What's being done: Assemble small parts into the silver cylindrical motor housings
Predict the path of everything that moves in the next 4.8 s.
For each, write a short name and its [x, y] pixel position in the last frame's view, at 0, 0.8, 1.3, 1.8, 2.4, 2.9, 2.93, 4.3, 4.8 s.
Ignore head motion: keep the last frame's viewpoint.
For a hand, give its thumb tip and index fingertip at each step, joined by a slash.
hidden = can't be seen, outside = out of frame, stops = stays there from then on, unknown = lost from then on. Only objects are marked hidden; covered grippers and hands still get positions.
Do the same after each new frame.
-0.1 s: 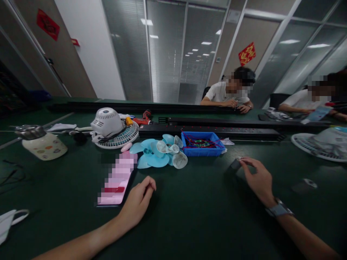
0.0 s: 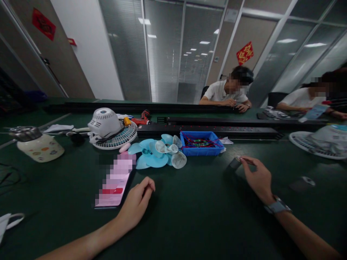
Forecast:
silver cylindrical motor housing: [235, 162] [235, 162] [235, 162] [237, 163] [186, 199] [184, 202] [184, 202] [237, 162] [238, 163]
left hand: [151, 187]/[153, 192] [152, 187]/[154, 192] [152, 187]/[154, 193] [152, 188]/[155, 193] [153, 190]/[158, 193] [186, 204]/[188, 197] [186, 203]/[189, 197] [154, 190]/[159, 196] [153, 190]/[156, 200]
right hand: [242, 160]/[241, 158] [241, 158]/[239, 156] [240, 157]/[238, 154] [232, 162]/[237, 155] [184, 207]/[181, 188] [181, 208]/[179, 196] [181, 209]/[179, 197] [233, 160]/[237, 155] [207, 178]/[205, 165]

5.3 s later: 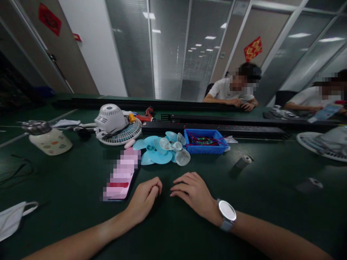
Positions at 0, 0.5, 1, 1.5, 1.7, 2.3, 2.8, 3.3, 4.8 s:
silver cylindrical motor housing: [243, 162] [243, 162] [243, 162] [243, 162] [246, 161] [191, 198] [191, 198] [191, 199] [244, 165]
left hand: [158, 187]/[160, 197] [159, 186]/[159, 197] [161, 187]/[159, 198] [162, 187]/[160, 198] [161, 187]/[159, 199] [174, 197]/[177, 188] [191, 193]/[194, 193] [171, 195]/[175, 188] [160, 186]/[160, 184]
right hand: [175, 194]/[172, 191] [250, 157]/[246, 157] [249, 155]/[246, 156] [246, 158]/[244, 155] [240, 162]/[244, 156] [185, 212]/[185, 192] [184, 212]/[187, 196] [184, 212]/[185, 194] [200, 173]/[197, 170]

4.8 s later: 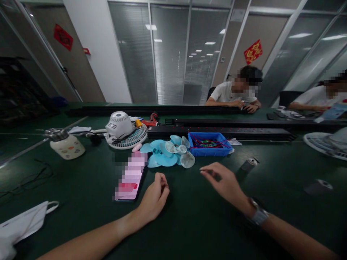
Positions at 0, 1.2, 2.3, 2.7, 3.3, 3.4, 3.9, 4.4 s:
silver cylindrical motor housing: [249, 165] [249, 165] [249, 165] [249, 165] [199, 194] [192, 198] [192, 198] [246, 164]
left hand: [167, 185]/[167, 183] [168, 186]/[167, 184] [168, 186]/[168, 184] [168, 187]/[168, 184] [184, 200]/[187, 187] [189, 202]/[194, 192] [181, 188]/[184, 186] [169, 181]/[174, 180]
right hand: [204, 173]/[202, 170] [255, 161]/[256, 159] [253, 160]/[255, 159] [250, 161]/[253, 160] [193, 205]/[194, 191] [186, 208]/[188, 196] [186, 210]/[190, 197] [239, 166]/[244, 161]

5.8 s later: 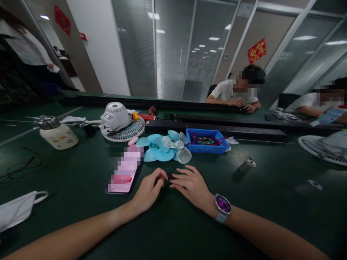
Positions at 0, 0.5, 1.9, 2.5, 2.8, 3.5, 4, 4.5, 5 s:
silver cylindrical motor housing: [247, 165] [247, 165] [248, 164] [189, 192] [190, 193] [229, 165] [243, 163] stops
small dark metal part: [170, 187] [170, 187] [170, 187] [170, 187] [170, 187] [170, 187] [170, 187] [172, 185] [245, 157]
left hand: [163, 178]/[167, 180] [163, 179]/[167, 181] [164, 180]/[168, 181] [186, 196]/[189, 187] [191, 188]/[194, 190] [166, 177]/[168, 171] stops
right hand: [174, 186]/[170, 183] [232, 154]/[231, 152] [244, 165]/[250, 159] [187, 199]/[186, 179] [185, 202]/[187, 181] [225, 167]/[227, 160] [235, 163]/[244, 153] [174, 188]/[173, 184] [251, 156]/[249, 158]

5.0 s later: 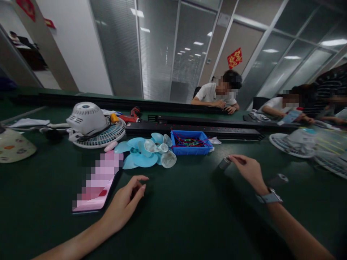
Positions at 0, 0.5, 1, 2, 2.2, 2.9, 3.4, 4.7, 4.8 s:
silver cylindrical motor housing: [224, 164] [224, 164] [225, 164] [169, 211] [171, 212] [197, 173] [227, 162] stops
small dark metal part: [227, 157] hidden hidden hidden hidden hidden [155, 195] stops
left hand: [146, 185]/[149, 180] [146, 187]/[149, 181] [147, 188]/[150, 182] [175, 212]/[178, 208] [171, 205]/[173, 208] [156, 198]/[159, 185] [148, 185]/[153, 182] stops
right hand: [232, 156]/[231, 158] [230, 156]/[229, 157] [225, 162]/[229, 158] [164, 225]/[166, 216] [161, 231]/[164, 212] [192, 178]/[192, 168] [221, 162]/[232, 154] [232, 160]/[232, 158] [231, 159]/[231, 158]

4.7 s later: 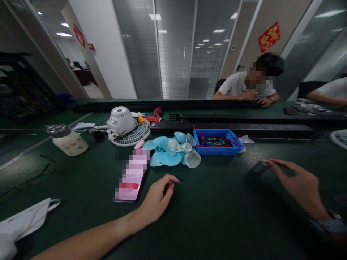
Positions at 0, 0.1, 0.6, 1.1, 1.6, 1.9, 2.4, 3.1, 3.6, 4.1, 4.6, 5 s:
silver cylindrical motor housing: [261, 167] [261, 167] [261, 167] [234, 180] [199, 212] [197, 212] [207, 195] [258, 161] stops
left hand: [173, 185]/[178, 183] [173, 185]/[178, 183] [173, 186]/[179, 183] [178, 188]/[181, 184] [199, 212]/[204, 210] [199, 207]/[203, 210] [181, 196]/[184, 192] [173, 185]/[177, 188] [170, 184]/[170, 193] [172, 184]/[170, 194] stops
right hand: [271, 163]/[270, 161] [270, 162]/[269, 160] [269, 161]/[267, 161] [232, 183]/[232, 167] [193, 225]/[191, 204] [192, 228]/[192, 206] [203, 203]/[203, 186] [253, 156]/[270, 148] [179, 199]/[179, 195] [270, 158]/[267, 157] [266, 155]/[263, 153] [263, 156]/[262, 154]

